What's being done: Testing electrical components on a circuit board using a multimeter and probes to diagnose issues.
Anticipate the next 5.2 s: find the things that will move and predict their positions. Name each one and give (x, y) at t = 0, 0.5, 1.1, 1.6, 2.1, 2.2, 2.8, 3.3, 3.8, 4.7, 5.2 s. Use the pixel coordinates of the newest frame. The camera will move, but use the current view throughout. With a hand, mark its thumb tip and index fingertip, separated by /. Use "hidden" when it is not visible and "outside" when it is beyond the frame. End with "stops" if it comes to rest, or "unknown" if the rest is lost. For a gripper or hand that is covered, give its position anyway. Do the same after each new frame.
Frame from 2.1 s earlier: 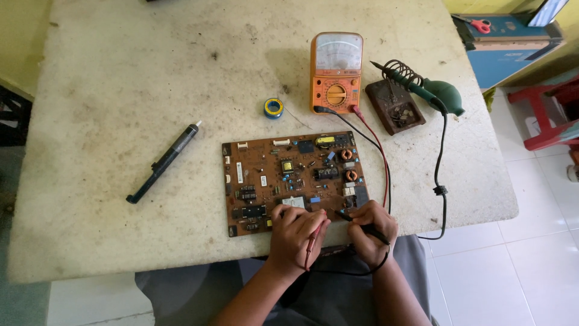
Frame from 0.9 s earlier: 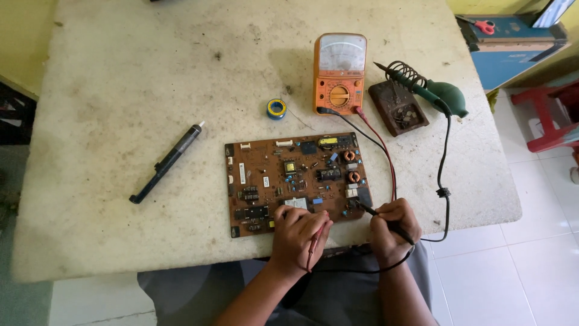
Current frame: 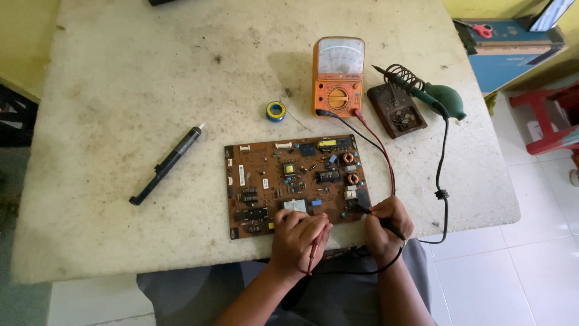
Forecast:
red multimeter probe: (317, 243) (329, 251) (328, 244) (326, 246) (321, 246) (319, 241) (328, 227) (333, 227) stops
black multimeter probe: (378, 217) (379, 218) (381, 218) (382, 219) (394, 219) (389, 218) (389, 216) (400, 205) (385, 215) stops
left hand: (329, 223)/(327, 220) (335, 233)/(333, 228) (334, 230)/(330, 225) (331, 229)/(327, 223) (333, 232)/(332, 226) (332, 229)/(332, 223) (345, 211)/(347, 206) stops
right hand: (376, 220)/(375, 219) (375, 220)/(375, 220) (377, 220)/(381, 223) (377, 221)/(382, 224) (387, 203)/(378, 204) (367, 203)/(370, 197) (362, 206)/(368, 200) (427, 208)/(405, 200) (380, 213)/(388, 214) (373, 211)/(376, 212) (372, 212)/(376, 212)

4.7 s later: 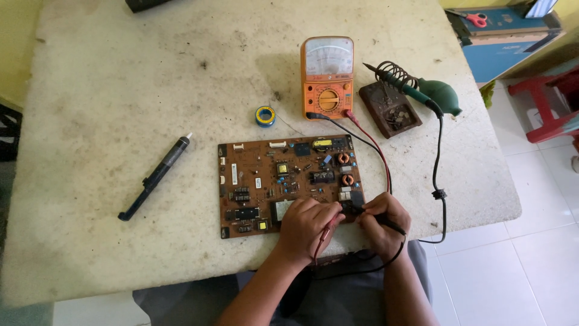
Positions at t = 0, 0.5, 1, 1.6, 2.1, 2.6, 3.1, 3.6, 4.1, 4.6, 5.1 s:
red multimeter probe: (326, 232) (327, 231) (328, 229) (328, 230) (328, 230) (327, 230) (328, 229) (311, 218) (302, 207) stops
left hand: (341, 216)/(340, 209) (340, 214)/(340, 210) (341, 215)/(340, 209) (341, 216)/(340, 209) (341, 215)/(340, 209) (341, 215)/(340, 209) (340, 215)/(339, 210) (321, 209)/(321, 202) (311, 196)/(308, 189) stops

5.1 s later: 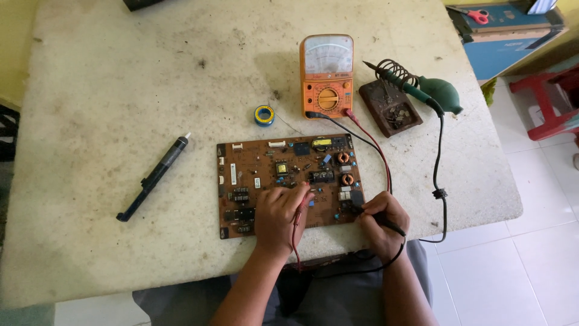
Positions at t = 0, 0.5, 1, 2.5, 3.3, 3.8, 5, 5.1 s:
black multimeter probe: (376, 216) (375, 216) (376, 216) (375, 216) (378, 216) (353, 218) stops
right hand: (367, 214)/(369, 214) (366, 215)/(369, 214) (368, 214)/(369, 214) (366, 214)/(369, 214) (369, 216)/(374, 217) (345, 215)/(347, 217) stops

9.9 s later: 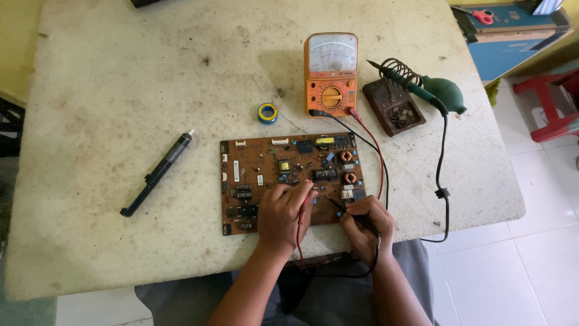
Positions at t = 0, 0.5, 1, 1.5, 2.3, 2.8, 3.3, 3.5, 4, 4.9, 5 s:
black multimeter probe: (355, 216) (354, 215) (354, 215) (376, 203) (373, 175) (368, 180) (365, 179) stops
right hand: (345, 213)/(349, 214) (345, 213)/(349, 214) (345, 213)/(349, 214) (369, 204)/(375, 204) (367, 177)/(373, 176) (360, 176)/(361, 175) (356, 175)/(358, 176) stops

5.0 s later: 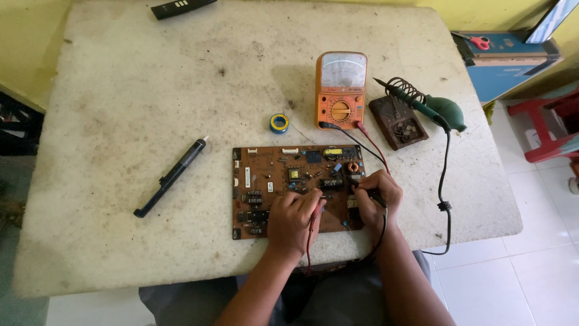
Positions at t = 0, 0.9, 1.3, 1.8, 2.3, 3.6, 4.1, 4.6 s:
red multimeter probe: (315, 215) (316, 213) (316, 213) (317, 213) (317, 212) (312, 187) stops
left hand: (322, 202)/(319, 194) (320, 202)/(320, 188) (321, 198)/(318, 184) (322, 197)/(318, 184) (321, 197)/(317, 184) (320, 175)/(321, 164) (322, 180)/(325, 172) (323, 181)/(324, 172)

